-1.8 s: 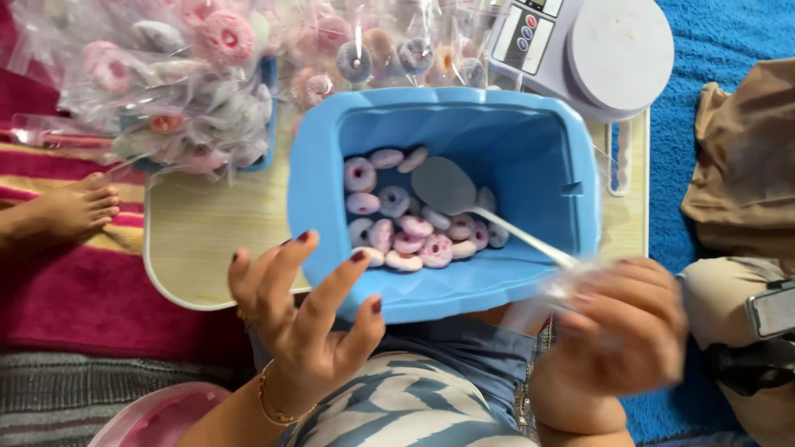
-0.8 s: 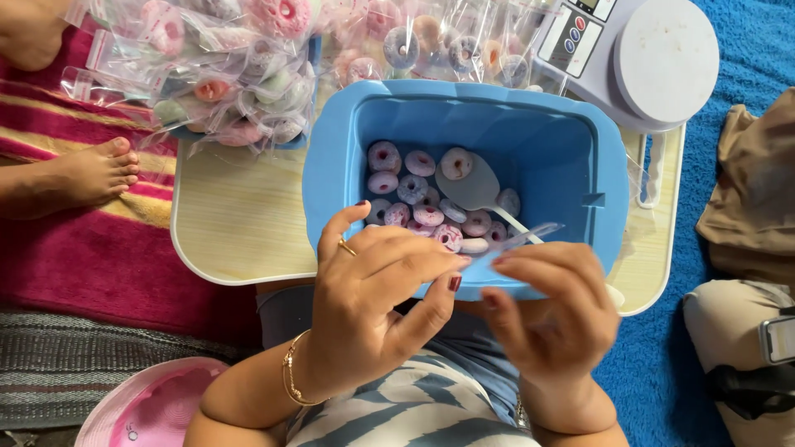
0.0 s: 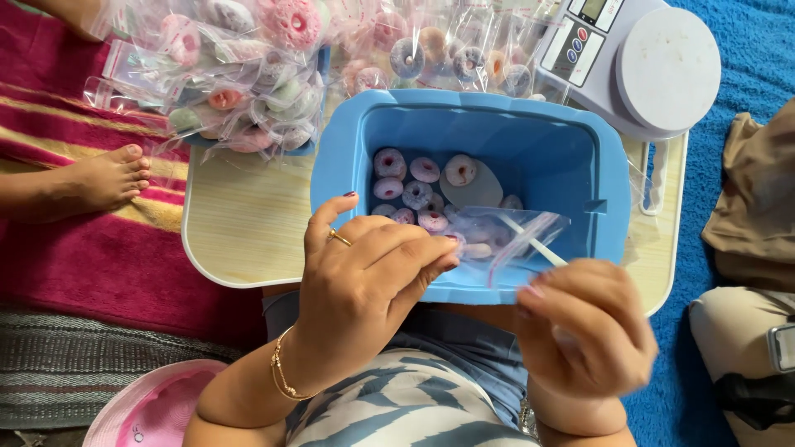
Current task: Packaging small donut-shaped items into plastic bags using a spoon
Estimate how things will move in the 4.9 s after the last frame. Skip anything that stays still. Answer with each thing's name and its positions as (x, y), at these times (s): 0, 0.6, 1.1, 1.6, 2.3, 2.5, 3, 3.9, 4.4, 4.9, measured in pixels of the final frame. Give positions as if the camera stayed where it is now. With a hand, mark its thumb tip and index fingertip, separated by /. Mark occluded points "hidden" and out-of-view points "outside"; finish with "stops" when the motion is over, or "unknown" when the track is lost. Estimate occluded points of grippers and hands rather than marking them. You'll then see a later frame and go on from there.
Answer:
long white plastic spoon: (522, 232) (522, 232) (522, 232) (605, 225) (587, 180) (558, 194) (497, 241) (578, 204) (515, 194) (548, 186)
small clear zip bag: (507, 238) (503, 249) (468, 244) (474, 235) (474, 221) (474, 222) (478, 230) (474, 237) stops
left hand: (452, 260)/(451, 244) (449, 261)/(456, 239) (405, 249)/(404, 239) (418, 252)/(415, 242) stops
right hand: (517, 294)/(527, 293) (467, 288)/(478, 279) (620, 310)/(660, 279) (710, 231)/(741, 205) (644, 133)/(621, 168) (623, 176)/(603, 175) (549, 250)/(531, 255) (650, 221)/(656, 207) (562, 192)/(565, 185) (631, 176)/(628, 172)

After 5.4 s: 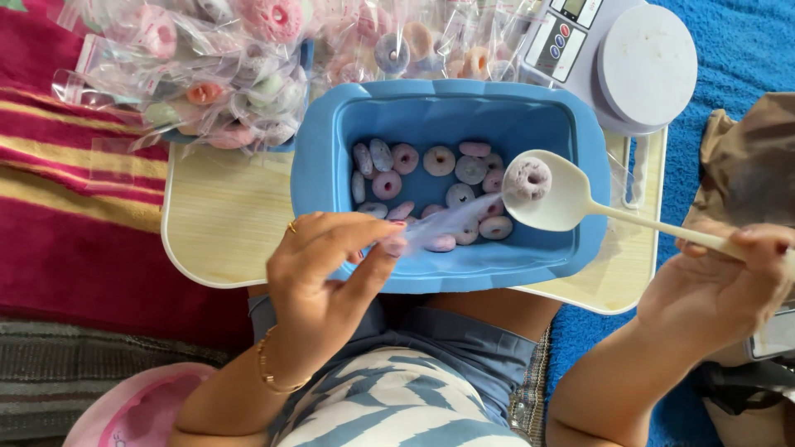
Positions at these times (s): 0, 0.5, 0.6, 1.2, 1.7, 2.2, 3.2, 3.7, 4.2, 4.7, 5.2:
long white plastic spoon: (646, 222) (680, 219) (660, 218) (639, 211) (627, 214) (606, 230) (621, 243) (593, 256) (651, 197) (529, 186) (529, 186)
small clear zip bag: (450, 220) (481, 192) (476, 201) (461, 206) (469, 198) (457, 192) (460, 188) (442, 200) (454, 204) (495, 237) (511, 308)
speckled lavender mini donut: (530, 178) (585, 149) (554, 146) (511, 184) (494, 182) (468, 198) (442, 201) (426, 217) (424, 223) (465, 253) (467, 305)
left hand: (402, 248)/(396, 231) (432, 234)/(425, 228) (440, 242)/(433, 229) (433, 247)/(427, 228) (434, 256)/(430, 233) (424, 244)/(428, 197) (417, 241)/(418, 187) (409, 244)/(414, 192) (404, 257)/(408, 200) (440, 281)/(455, 231) (458, 329)/(468, 284)
right hand: (768, 249)/(748, 244) outside/(792, 280) outside/(750, 288) outside/(737, 272) outside/(756, 277) (785, 326)/(736, 313) (766, 348)/(736, 332) (751, 347)/(730, 342) (779, 272)/(737, 248) (589, 308)/(603, 271) (494, 332)/(511, 296)

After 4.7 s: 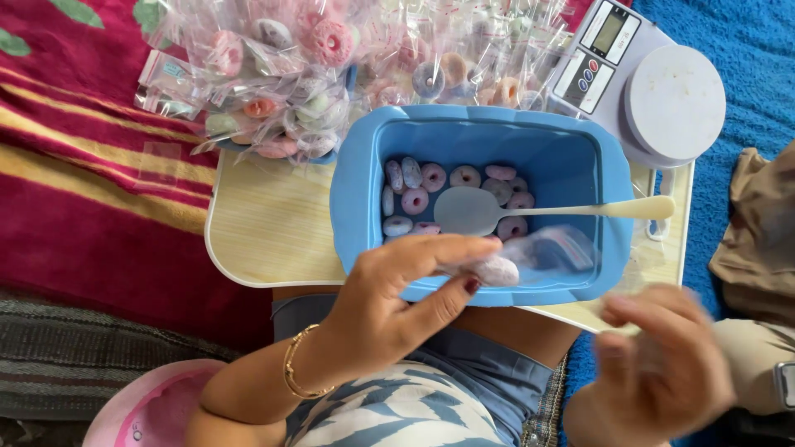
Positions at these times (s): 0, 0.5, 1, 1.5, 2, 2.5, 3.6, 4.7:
small clear zip bag: (522, 258) (529, 329) (753, 327) outside (749, 133) (618, 67) (521, 79) (521, 79)
speckled lavender mini donut: (493, 269) (490, 320) (720, 316) (776, 251) (707, 143) (585, 82) (515, 93) (515, 93)
left hand: (470, 293)/(486, 249) (483, 340)/(496, 298) (340, 268)/(340, 258) (329, 224)/(326, 220) (343, 231)/(337, 226) (331, 275)/(327, 260) (350, 229)/(336, 227) (329, 213)/(316, 222)
right hand: (610, 333)/(627, 299) (516, 349)/(534, 315) (787, 347)/(778, 352) outside (755, 160)/(783, 150) (628, 83)/(631, 62) (706, 224)/(720, 215) (621, 233)/(642, 230)

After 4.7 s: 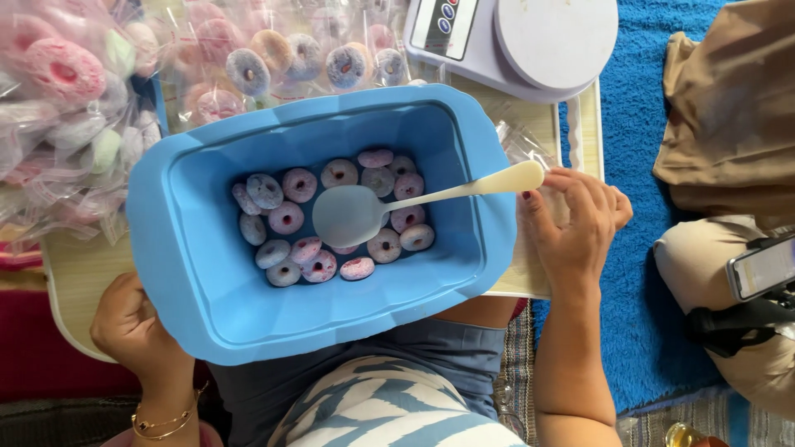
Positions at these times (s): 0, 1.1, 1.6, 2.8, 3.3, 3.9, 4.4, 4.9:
long white plastic spoon: (429, 197) (429, 197) (429, 197) (391, 238) (425, 215) (476, 182) (525, 218) (491, 222)
small clear zip bag: hidden (610, 186) (681, 236) (258, 268) (273, 258) (302, 264) (310, 268) (304, 265)
left hand: (177, 267)/(168, 281) (164, 277)/(167, 279) (95, 310)/(108, 304) (224, 326)/(202, 320) (237, 318)/(222, 309) (257, 310)/(239, 305) (263, 310)/(247, 303) (261, 314)/(247, 309)
right hand: (522, 191)/(543, 182) (566, 185)/(583, 187) (611, 219)/(628, 202) (428, 272)/(434, 236) (414, 292)/(430, 266) (512, 211)/(535, 208) (666, 268)/(640, 248) (538, 206)/(540, 201)

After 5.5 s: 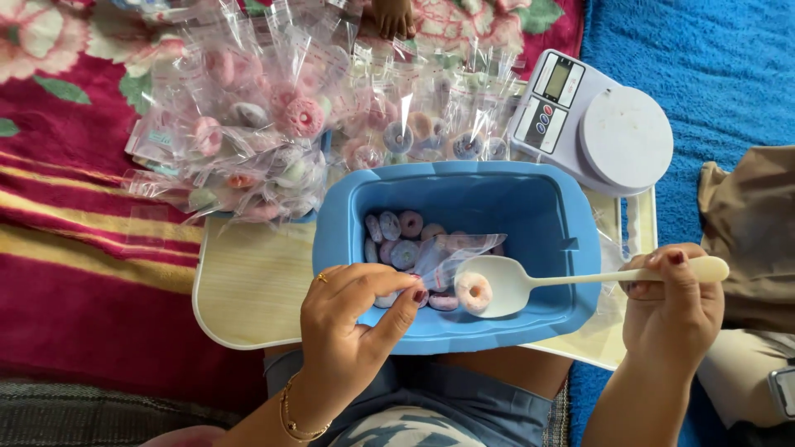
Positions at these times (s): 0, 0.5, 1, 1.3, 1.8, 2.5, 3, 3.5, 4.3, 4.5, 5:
long white plastic spoon: (584, 278) (637, 284) (627, 256) (591, 247) (575, 265) (590, 234) (577, 247) (563, 283) (523, 208) stops
small clear zip bag: (453, 257) (454, 257) (451, 259) (448, 250) (438, 262) (417, 262) (413, 278) (384, 292) (466, 309) (482, 323) (490, 348)
peach mini donut: (473, 292) (518, 280) (499, 221) (463, 223) (446, 251) (427, 253) (424, 280) (403, 289) (460, 315) (472, 322) (466, 349)
left hand: (423, 299)/(413, 287) (420, 294)/(413, 282) (423, 294)/(418, 276) (426, 295)/(417, 275) (410, 284)/(411, 263) (395, 282)/(402, 261) (377, 279)/(388, 267) (393, 323)/(361, 293) (435, 341)/(412, 312) (450, 351)/(429, 306) (447, 381)/(445, 337)
right hand: (678, 257)/(665, 262) (782, 279)/(756, 288) (782, 308)/(754, 292) (753, 298)/(718, 284) (748, 330)/(727, 320) (737, 298)/(721, 290) (731, 281)/(705, 276) (764, 369)/(717, 349) (515, 321)/(521, 277) (511, 317)/(514, 309) (518, 345)/(523, 346)

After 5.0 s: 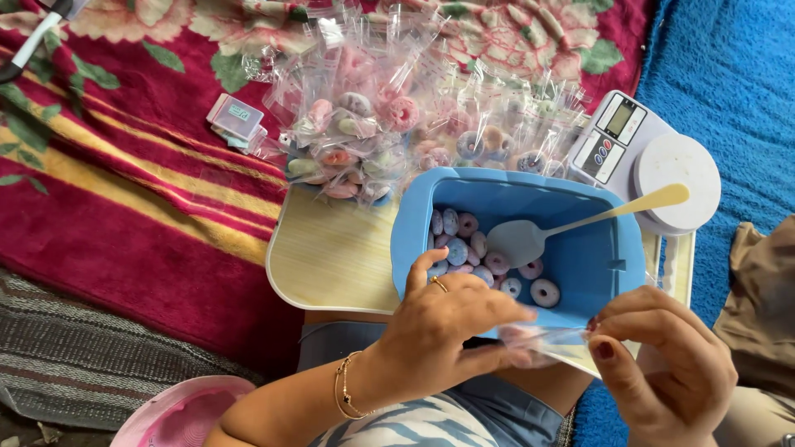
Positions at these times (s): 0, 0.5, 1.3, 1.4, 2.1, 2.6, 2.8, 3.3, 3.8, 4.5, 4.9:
small clear zip bag: (547, 344) (567, 232) (444, 128) stops
peach mini donut: (522, 341) (545, 226) (436, 140) stops
small clear zip bag: hidden hidden hidden hidden (690, 286) (578, 266) (547, 263) (542, 273) (549, 287) (530, 272) (541, 231)
left hand: (524, 359)/(526, 320) (394, 291)/(384, 265) (355, 254)/(351, 232) (354, 255)/(349, 233) (427, 273)/(423, 264) (586, 324)/(582, 278) (549, 289)/(547, 276) (543, 286)/(519, 287) (542, 287)/(536, 277) (537, 285)/(529, 266) (522, 260)/(520, 253)
right hand: (593, 339)/(595, 341) (566, 230)/(569, 215) unknown

